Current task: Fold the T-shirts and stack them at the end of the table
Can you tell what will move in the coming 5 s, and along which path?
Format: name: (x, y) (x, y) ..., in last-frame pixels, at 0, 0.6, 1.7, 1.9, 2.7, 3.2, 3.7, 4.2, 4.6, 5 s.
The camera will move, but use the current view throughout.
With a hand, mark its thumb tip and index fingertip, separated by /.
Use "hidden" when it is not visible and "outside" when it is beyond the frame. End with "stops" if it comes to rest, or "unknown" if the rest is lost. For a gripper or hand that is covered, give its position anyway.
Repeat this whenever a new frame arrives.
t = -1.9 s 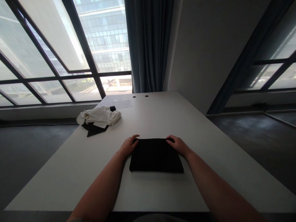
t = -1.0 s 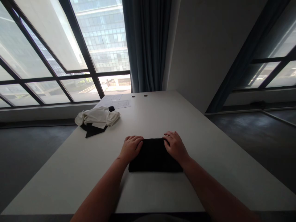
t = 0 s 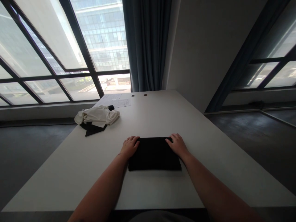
folded black T-shirt: (154, 154) (154, 153) (192, 113) (191, 113) (188, 108) stops
left hand: (138, 142)/(140, 138) (135, 139)/(138, 139) (136, 141)/(138, 140) (137, 142)/(138, 140) (137, 143)/(138, 140) (137, 142)/(138, 140) (137, 143)/(138, 140) (133, 141)/(134, 139) stops
right hand: (166, 140)/(167, 138) (169, 151)/(163, 141) (196, 118)/(200, 116) (188, 125)/(192, 120) (185, 118)/(188, 115) (181, 122)/(185, 116) (155, 136)/(159, 128) (160, 138)/(161, 132) stops

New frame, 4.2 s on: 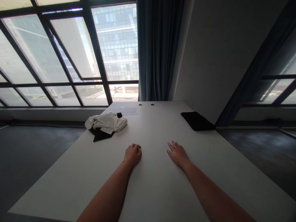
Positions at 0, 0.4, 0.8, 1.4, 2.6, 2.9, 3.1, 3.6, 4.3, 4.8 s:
white T-shirt: (107, 122) (107, 122) (107, 122) (107, 122) (107, 122) (107, 122) (111, 123) (126, 136) (148, 147) (155, 158)
left hand: (140, 151)/(140, 148) (141, 152)/(141, 149) (141, 152)/(141, 149) (139, 151)/(139, 147) (118, 130)/(118, 125) (119, 123)/(119, 121) (128, 120)/(129, 118) (130, 140)/(130, 133) (141, 147)/(142, 144) (129, 142)/(124, 140)
right hand: (168, 151)/(168, 143) (168, 152)/(168, 144) (169, 152)/(168, 144) (168, 152)/(168, 144) (168, 148)/(167, 144) (168, 147)/(167, 143) (169, 146)/(167, 144) (168, 147)/(166, 145) (166, 147)/(161, 144) (168, 151)/(165, 144)

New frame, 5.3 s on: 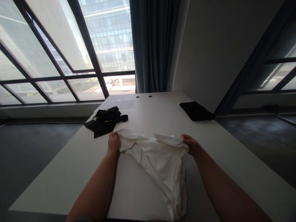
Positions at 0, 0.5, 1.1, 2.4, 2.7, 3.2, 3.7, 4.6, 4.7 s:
white T-shirt: (157, 160) (158, 156) (158, 154) (162, 155) (162, 156) (162, 156) (162, 152) (159, 157) (158, 159)
right hand: (183, 140)/(183, 142) (183, 134)/(182, 130) (173, 141)/(171, 133) (169, 140)/(167, 135) (170, 141)/(167, 136) (169, 140)/(167, 138) (179, 136)/(180, 137) (181, 133)/(181, 134) (181, 135)/(180, 137)

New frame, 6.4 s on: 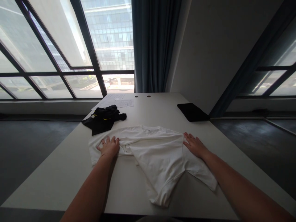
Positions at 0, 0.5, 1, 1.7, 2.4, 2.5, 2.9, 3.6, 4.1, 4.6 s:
white T-shirt: (155, 157) (157, 156) (156, 145) (154, 147) (156, 144) (156, 144) (155, 148) (153, 152) stops
left hand: (117, 138)/(115, 137) (133, 153)/(132, 150) (132, 146)/(133, 145) unknown
right hand: (184, 142)/(182, 135) (178, 147)/(174, 143) (172, 137)/(170, 131) (176, 134)/(174, 129) (176, 134)/(174, 129) (176, 134)/(174, 129) (175, 134)/(174, 129) (161, 137)/(160, 132) (186, 135)/(189, 130) (205, 140)/(211, 138)

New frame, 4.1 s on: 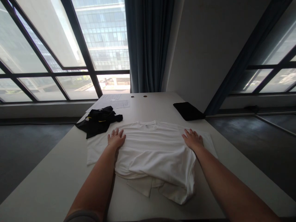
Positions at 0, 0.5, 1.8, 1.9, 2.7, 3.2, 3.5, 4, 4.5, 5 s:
white T-shirt: (153, 154) (152, 154) (148, 154) (148, 154) (148, 155) (149, 155) (151, 155) (152, 155) (152, 146) (151, 137)
left hand: (125, 135)/(122, 130) (101, 145)/(97, 140) (95, 144)/(93, 141) (96, 144)/(93, 141) (97, 144)/(95, 138) (97, 142)/(96, 136) (118, 133)/(118, 124) (130, 140)/(130, 133) (133, 130)/(130, 125) (132, 124)/(132, 121)
right hand: (183, 134)/(185, 130) (201, 138)/(207, 137) unknown

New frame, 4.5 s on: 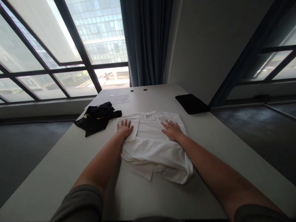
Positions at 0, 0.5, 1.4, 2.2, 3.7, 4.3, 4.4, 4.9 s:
white T-shirt: (153, 142) (152, 133) (151, 129) (154, 159) (159, 142) (160, 136) stops
left hand: (133, 126)/(130, 121) (132, 120)/(131, 116) (141, 148)/(143, 147) (104, 194)/(107, 195) (137, 125)/(134, 120) (139, 122)/(136, 117) (140, 124)/(138, 120) (137, 161)/(137, 151)
right hand: (162, 130)/(162, 123) (161, 120)/(161, 116) (176, 154)/(170, 151) (210, 177)/(210, 182) (176, 122)/(175, 117) (179, 117)/(178, 113) (179, 116)/(179, 113) (179, 153)/(177, 141)

